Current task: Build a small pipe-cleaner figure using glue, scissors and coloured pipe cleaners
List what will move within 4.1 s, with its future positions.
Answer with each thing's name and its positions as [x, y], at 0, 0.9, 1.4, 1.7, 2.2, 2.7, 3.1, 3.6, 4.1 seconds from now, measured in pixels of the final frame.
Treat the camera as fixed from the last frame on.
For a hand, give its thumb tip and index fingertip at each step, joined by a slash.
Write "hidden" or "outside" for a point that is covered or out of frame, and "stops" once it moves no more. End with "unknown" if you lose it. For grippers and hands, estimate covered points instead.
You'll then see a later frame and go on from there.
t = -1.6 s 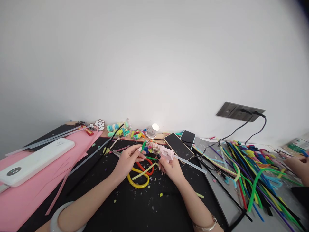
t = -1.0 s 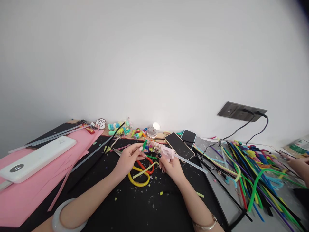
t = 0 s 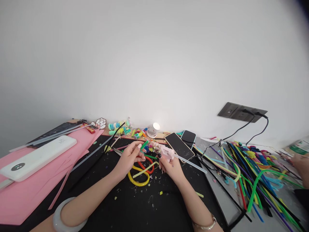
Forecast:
left hand: [143, 144]/[144, 143] [144, 145]/[144, 149] [144, 146]/[144, 150] [144, 147]/[145, 147] [145, 148]/[143, 150] [144, 147]/[144, 151] [144, 147]/[145, 151] [145, 147]/[145, 151] [144, 147]/[146, 149]
right hand: [159, 155]/[158, 159] [159, 155]/[155, 157] [159, 155]/[156, 160] [158, 156]/[157, 159] [158, 157]/[159, 162] [159, 156]/[160, 166] [158, 156]/[160, 163] [158, 156]/[158, 160] [159, 156]/[159, 162]

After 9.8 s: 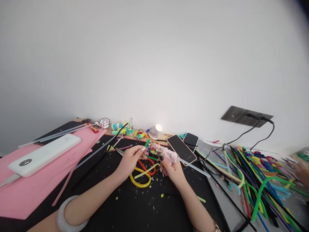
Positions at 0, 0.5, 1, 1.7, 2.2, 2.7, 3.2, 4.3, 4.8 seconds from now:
pink hot glue gun: [168, 154] [168, 154] [168, 153] [165, 153] [165, 148] [165, 150] [162, 151] [161, 147] [161, 147]
short dark green pipe-cleaner piece: [147, 144] [147, 143] [146, 143] [143, 140] [147, 145] [146, 143] [141, 141] [141, 140] [143, 142]
long pale yellow-green pipe cleaner: [157, 164] [157, 164] [157, 164] [157, 164] [157, 164] [157, 164] [157, 164] [172, 169] [189, 175]
left hand: [146, 147]/[147, 152] [145, 147]/[146, 152] [145, 146]/[146, 151] [143, 145]/[143, 149] [147, 150]/[147, 153] [147, 146]/[147, 148] [141, 145]/[143, 145] [140, 144]/[142, 144] [142, 147]/[142, 148]
right hand: [161, 157]/[160, 162] [161, 158]/[160, 162] [162, 157]/[162, 164] [173, 161]/[170, 149] [171, 156]/[169, 147] [173, 156]/[170, 147] [171, 160]/[166, 148] [151, 157]/[150, 158] [200, 153]/[200, 153]

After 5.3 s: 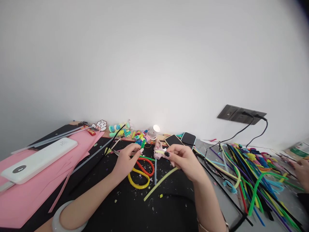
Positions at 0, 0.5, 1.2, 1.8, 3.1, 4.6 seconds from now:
short dark green pipe-cleaner piece: [143, 144] [147, 149] [148, 152] stops
long pale yellow-green pipe cleaner: [170, 172] [155, 182] [155, 183] [155, 185] [154, 187] [154, 188]
left hand: [141, 151]/[142, 151] [146, 155]/[146, 156] [146, 156]/[147, 159] [145, 155]/[147, 159] [149, 155]/[148, 154] [148, 153]/[147, 155]
right hand: [164, 155]/[167, 157] [157, 151]/[156, 153] [157, 152]/[157, 159] [156, 152]/[156, 158] [155, 154]/[153, 157] [153, 157]/[152, 161]

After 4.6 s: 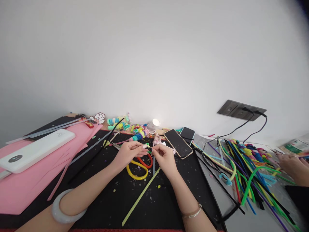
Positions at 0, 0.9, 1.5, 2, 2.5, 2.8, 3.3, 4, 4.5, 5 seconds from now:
long pale yellow-green pipe cleaner: [152, 179] [152, 180] [153, 181] [153, 183] [153, 183] [153, 183] [153, 183] [153, 183] [154, 181] [161, 179]

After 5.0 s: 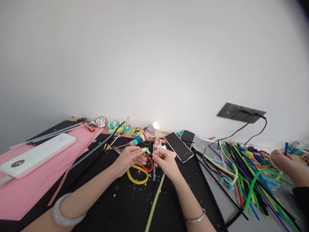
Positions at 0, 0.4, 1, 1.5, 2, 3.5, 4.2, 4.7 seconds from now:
long pale yellow-green pipe cleaner: [161, 184] [165, 184] [167, 184] stops
left hand: [147, 148]/[144, 156] [145, 148]/[143, 156] [146, 149]/[147, 152] [145, 150]/[147, 152] [145, 150]/[144, 142] [139, 142]/[132, 156] [141, 145]/[136, 158] [140, 144]/[136, 153]
right hand: [150, 155]/[152, 159] [150, 156]/[151, 158] [155, 152]/[151, 152] [153, 154]/[150, 154] [153, 154]/[151, 155] [157, 151]/[154, 152] stops

